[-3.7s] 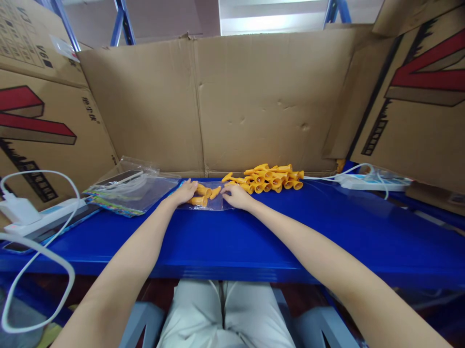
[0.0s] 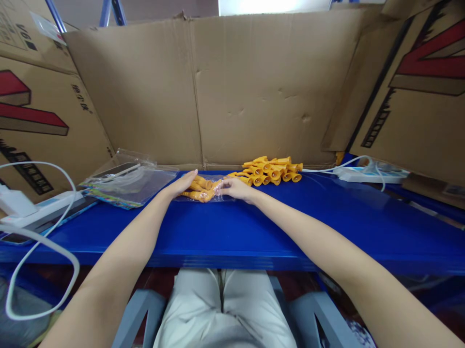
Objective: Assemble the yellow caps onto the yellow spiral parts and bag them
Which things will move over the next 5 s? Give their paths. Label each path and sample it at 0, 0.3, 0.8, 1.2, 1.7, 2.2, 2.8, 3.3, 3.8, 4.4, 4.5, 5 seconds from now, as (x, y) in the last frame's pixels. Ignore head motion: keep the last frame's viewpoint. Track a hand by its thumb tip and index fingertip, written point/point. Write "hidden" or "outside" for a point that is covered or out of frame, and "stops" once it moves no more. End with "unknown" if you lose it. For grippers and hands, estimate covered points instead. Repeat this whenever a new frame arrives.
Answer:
bunch of yellow capped spiral parts: (239, 179) (239, 179) (239, 179) (238, 175) (244, 169) (240, 191) (226, 184) (219, 191) (220, 191) hidden hidden hidden
right hand: (217, 192)/(217, 192) (218, 194)/(214, 193) (248, 169)/(242, 164) (241, 179)/(241, 176) (235, 163)/(235, 161) (250, 195)/(248, 192) (232, 187)/(233, 187) (223, 192)/(220, 192) (226, 188)/(226, 183) (222, 187)/(224, 181) (222, 187)/(222, 183) (225, 174)/(224, 184)

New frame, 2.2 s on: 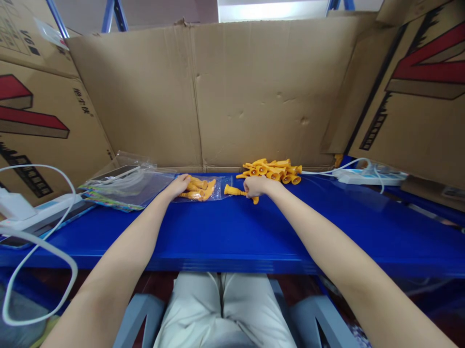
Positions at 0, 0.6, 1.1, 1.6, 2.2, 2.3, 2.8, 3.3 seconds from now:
bunch of yellow capped spiral parts: (240, 193) (226, 187) (219, 193) (219, 194) hidden hidden hidden hidden
left hand: (192, 177)/(194, 176) (197, 177)/(200, 179) (205, 173)/(209, 180) (204, 173)/(208, 178) (199, 172)/(205, 178) (200, 175)/(202, 177) (196, 181)/(198, 176) unknown
right hand: (250, 197)/(247, 194) (232, 189)/(233, 189) (222, 194)/(219, 194) (226, 190)/(225, 186) (222, 190)/(223, 183) (222, 190)/(222, 185) (224, 176)/(224, 186) (229, 186)/(230, 189)

